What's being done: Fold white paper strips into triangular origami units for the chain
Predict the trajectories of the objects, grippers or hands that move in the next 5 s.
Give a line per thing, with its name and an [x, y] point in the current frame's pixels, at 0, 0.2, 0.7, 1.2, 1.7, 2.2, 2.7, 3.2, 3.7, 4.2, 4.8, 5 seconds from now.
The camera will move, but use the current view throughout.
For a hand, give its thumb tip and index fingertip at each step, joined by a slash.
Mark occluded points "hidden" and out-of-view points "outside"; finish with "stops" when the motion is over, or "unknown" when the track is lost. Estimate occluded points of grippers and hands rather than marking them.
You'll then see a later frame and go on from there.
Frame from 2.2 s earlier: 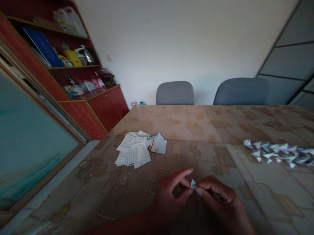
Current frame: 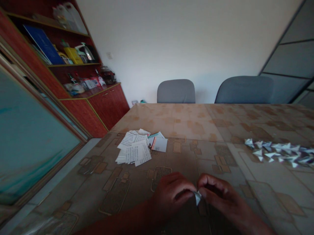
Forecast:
folded white paper origami unit: [198, 197] [197, 196] [195, 191] [196, 189] [196, 189] [196, 190] [195, 187] [196, 186] [196, 188] [195, 189] [195, 191] [197, 192]
left hand: [196, 191]/[197, 194] [196, 190]/[196, 195] [190, 189]/[192, 191] [192, 188]/[193, 191] [193, 190]/[193, 191] [194, 190]/[194, 194] [190, 186]/[191, 186] [190, 186]/[193, 183] [192, 187]/[195, 186] [194, 186]/[195, 185] [190, 186]/[193, 189] [193, 186]/[194, 189]
right hand: [199, 188]/[202, 198] [197, 187]/[203, 196] [201, 190]/[192, 189] [199, 192]/[194, 193] [201, 190]/[198, 196] [202, 192]/[199, 197] [205, 188]/[203, 193] [203, 187]/[201, 194] [203, 186]/[202, 193] [200, 186]/[200, 194] [200, 188]/[199, 193] [200, 186]/[202, 194]

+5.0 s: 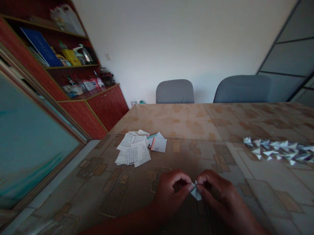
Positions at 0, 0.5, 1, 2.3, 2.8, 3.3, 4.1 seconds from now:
folded white paper origami unit: [196, 191] [196, 190] [195, 188] [196, 189] [195, 189] [196, 188] [195, 184]
left hand: [192, 185]/[193, 189] [192, 185]/[194, 189] [191, 183]/[193, 188] [190, 186]/[193, 188] [191, 186]/[193, 187] [190, 186]/[193, 187] [196, 190]/[191, 178]

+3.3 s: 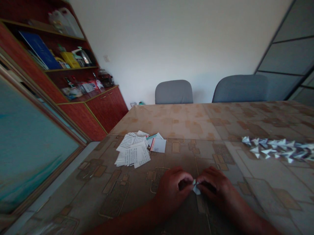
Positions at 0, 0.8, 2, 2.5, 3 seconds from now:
folded white paper origami unit: [196, 187] [194, 183] [202, 185] [198, 190] [198, 190]
left hand: [190, 186]/[193, 186] [195, 189]/[191, 177] [187, 180]/[192, 179] [189, 186]/[196, 177] [192, 184]/[197, 183]
right hand: [198, 183]/[197, 189] [198, 183]/[199, 190] [203, 183]/[205, 186] [198, 187]/[199, 192] [198, 187]/[199, 193]

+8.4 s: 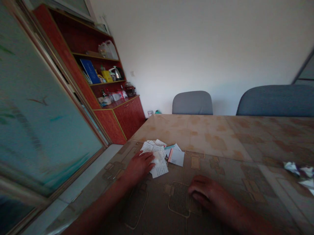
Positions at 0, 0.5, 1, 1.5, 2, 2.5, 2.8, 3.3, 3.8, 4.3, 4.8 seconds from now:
white printed paper square: [155, 159] [152, 153] [159, 159] [197, 184] [228, 216] [234, 219] [236, 227] [231, 222] [227, 219] stops
left hand: [153, 164]/[156, 158] [140, 162]/[147, 148] [158, 161]/[150, 144] [191, 181]/[182, 159] [222, 221]/[210, 181] [219, 216]/[210, 179] [220, 225]/[220, 226] [221, 233]/[218, 234] outside outside outside
right hand: [194, 194]/[192, 202] [190, 192]/[185, 198] [191, 180]/[183, 172] [201, 175]/[201, 185] [229, 204]/[222, 197] [243, 214]/[234, 202] outside [239, 232]/outside [236, 220]/[242, 233] [236, 221]/[244, 232] [236, 222]/[245, 233]

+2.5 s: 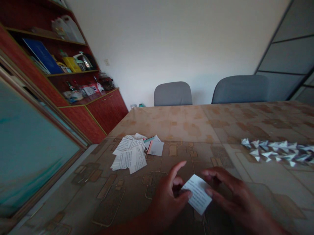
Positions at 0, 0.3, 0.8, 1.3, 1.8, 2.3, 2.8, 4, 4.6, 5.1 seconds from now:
white printed paper square: [198, 194] [200, 200] [198, 196] [195, 194] [195, 194] [194, 194] [194, 194] [197, 194] stops
left hand: [190, 193]/[184, 163] [191, 201]/[190, 202] [192, 206]/[189, 208] outside/[207, 226] outside/[208, 226] outside/[210, 227] outside/[211, 228] [209, 230]/[209, 221] [184, 223]/[188, 216] [194, 202]/[189, 205]
right hand: [207, 187]/[202, 179] [209, 204]/[208, 209] [205, 202]/[209, 211] [204, 193]/[208, 201] [204, 193]/[210, 200] [204, 194]/[211, 201] [204, 192]/[211, 199] [236, 222]/[212, 202] [237, 221]/[216, 202] [223, 208]/[215, 203]

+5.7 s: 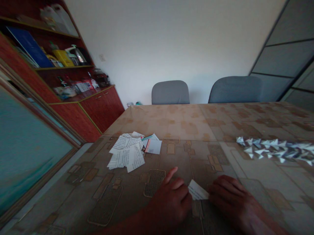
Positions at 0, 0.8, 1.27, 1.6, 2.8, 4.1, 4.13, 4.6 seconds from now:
left hand: [191, 198]/[187, 201] [191, 189]/[193, 193] [179, 184]/[183, 187] [193, 188]/[191, 189] [184, 183]/[184, 187] [195, 194]/[189, 198] [195, 195]/[190, 198] [190, 192]/[187, 197]
right hand: [214, 198]/[208, 201] [200, 189]/[200, 196] [209, 188]/[210, 196] [206, 187]/[208, 195] [203, 194]/[197, 189] [208, 192]/[198, 194] [208, 192]/[198, 194] [208, 191]/[209, 199]

